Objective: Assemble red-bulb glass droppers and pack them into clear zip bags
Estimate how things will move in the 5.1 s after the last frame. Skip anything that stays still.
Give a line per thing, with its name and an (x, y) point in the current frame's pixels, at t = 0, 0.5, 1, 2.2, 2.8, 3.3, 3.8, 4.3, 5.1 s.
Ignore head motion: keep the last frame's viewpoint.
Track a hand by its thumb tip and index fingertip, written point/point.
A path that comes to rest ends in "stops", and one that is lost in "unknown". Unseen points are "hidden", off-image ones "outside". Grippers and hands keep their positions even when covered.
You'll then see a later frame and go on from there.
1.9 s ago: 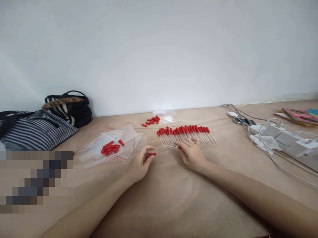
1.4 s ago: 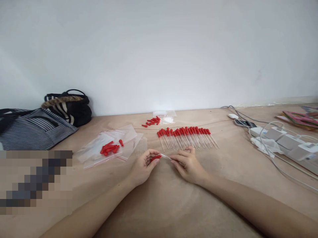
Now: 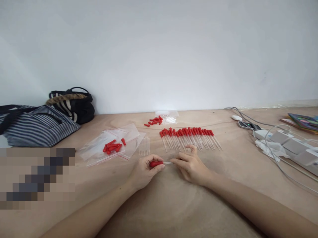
red rubber bulb: hidden hidden hidden hidden (123, 144) (137, 148) (161, 161) (159, 160) (157, 167)
clear glass dropper tube: hidden hidden hidden hidden hidden hidden (176, 154) (170, 165) (171, 166)
right hand: (179, 164)/(171, 163) (177, 163)/(169, 164) (176, 164)/(170, 165) (179, 137)/(180, 136) (148, 142)/(152, 143) (146, 141)/(149, 141) (179, 157)/(178, 158) (174, 169)/(175, 173) (182, 166)/(173, 169)

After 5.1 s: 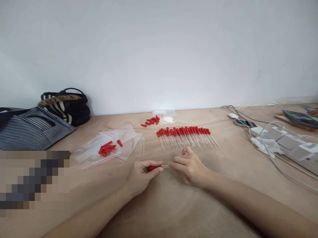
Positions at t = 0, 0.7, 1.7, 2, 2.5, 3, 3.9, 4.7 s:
red rubber bulb: (154, 167) (154, 166) (160, 136) hidden hidden hidden hidden hidden
clear glass dropper tube: (168, 166) (168, 164) (167, 145) (159, 151) hidden hidden hidden hidden
red rubber bulb: hidden hidden hidden hidden hidden (120, 145) (146, 152) (156, 157)
clear glass dropper tube: hidden hidden hidden hidden hidden hidden (168, 144) (167, 160)
left hand: (163, 170)/(163, 166) (163, 169)/(162, 166) (136, 148)/(135, 144) (126, 145)/(126, 144) (114, 142)/(114, 142) (118, 146)/(122, 145) (146, 154)/(147, 149) (159, 159)/(159, 156)
right hand: (179, 166)/(170, 169) (172, 165)/(166, 167) (168, 147)/(166, 150) (162, 142)/(162, 144) (161, 138)/(162, 139) (141, 145)/(146, 142) (169, 147)/(166, 149) (171, 164)/(165, 165)

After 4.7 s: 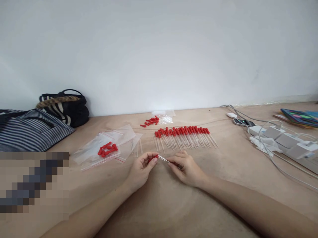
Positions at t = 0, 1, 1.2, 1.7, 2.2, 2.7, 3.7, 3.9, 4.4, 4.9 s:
red rubber bulb: (155, 157) (154, 164) (153, 164) (148, 166) hidden hidden hidden hidden hidden hidden
red rubber bulb: hidden hidden hidden hidden hidden hidden (137, 155) (155, 160) stops
clear glass dropper tube: hidden hidden hidden hidden hidden hidden (148, 139) (167, 148) (168, 156) (166, 159)
left hand: (158, 159)/(158, 157) (162, 171)/(160, 159) (161, 167)/(160, 164) (163, 165)/(162, 168) (132, 147)/(134, 145) (109, 144)/(110, 145) (138, 149)/(136, 148) (153, 160)/(151, 155) (158, 166)/(153, 158) (158, 162)/(152, 160)
right hand: (171, 165)/(164, 165) (174, 164)/(167, 165) (173, 164)/(167, 164) (171, 165)/(165, 166) (177, 139)/(176, 136) (162, 138)/(164, 138) (150, 143)/(152, 145) (169, 148)/(167, 148) (175, 159)/(171, 160) (173, 164)/(169, 163)

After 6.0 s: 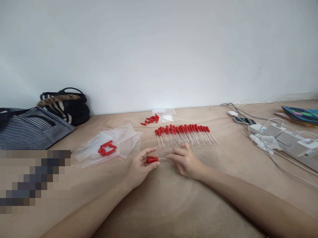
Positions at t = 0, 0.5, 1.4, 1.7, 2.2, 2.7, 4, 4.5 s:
red rubber bulb: hidden hidden hidden hidden (103, 151) (139, 151) (151, 161) (152, 163)
clear glass dropper tube: hidden hidden hidden hidden hidden (150, 140) (164, 161) (166, 161)
left hand: (159, 163)/(156, 153) (161, 163)/(159, 160) (116, 143)/(116, 143) (108, 144)/(109, 144) (113, 153)/(111, 153) (141, 154)/(140, 151) (160, 163)/(160, 160) (160, 166)/(158, 160)
right hand: (176, 159)/(166, 159) (175, 159)/(166, 160) (169, 136)/(168, 131) (165, 136)/(166, 133) (137, 144)/(142, 142) (151, 143)/(154, 146) (168, 163)/(164, 164) (167, 161)/(164, 161)

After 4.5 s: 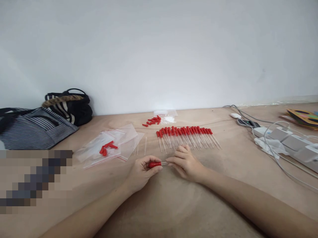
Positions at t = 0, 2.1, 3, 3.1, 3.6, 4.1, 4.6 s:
red rubber bulb: (155, 165) (145, 136) (156, 134) stops
clear glass dropper tube: (168, 163) hidden (161, 144) stops
red rubber bulb: hidden (113, 147) (156, 157) (154, 156) (154, 158) (151, 162) (153, 166)
clear glass dropper tube: hidden hidden (174, 152) (171, 153) (166, 159) (165, 162) (166, 164)
left hand: (162, 168)/(160, 162) (114, 148)/(116, 146) (158, 161)/(158, 158) (158, 160)/(157, 158) (158, 161)/(159, 159) (158, 163)/(159, 160) (159, 167)/(161, 164)
right hand: (170, 164)/(167, 163) (146, 143)/(146, 144) (178, 154)/(172, 153) (176, 157)/(172, 156) (171, 162)/(168, 162) (171, 165)/(167, 165) (173, 164)/(167, 165)

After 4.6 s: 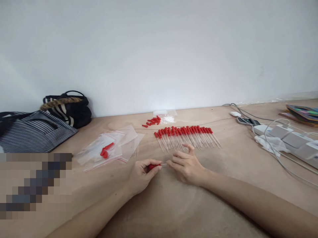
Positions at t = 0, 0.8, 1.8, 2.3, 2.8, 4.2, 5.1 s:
red rubber bulb: hidden hidden hidden hidden (109, 148) (158, 158) (156, 158)
clear glass dropper tube: hidden hidden hidden hidden hidden (175, 151) (167, 159)
left hand: (160, 168)/(162, 164) (162, 169)/(165, 166) (108, 146)/(106, 143) unknown
right hand: (174, 165)/(168, 166) (172, 162)/(167, 165) (148, 142)/(151, 143) (137, 145)/(138, 145) (136, 144)/(138, 143) (182, 154)/(178, 154) (172, 162)/(168, 162)

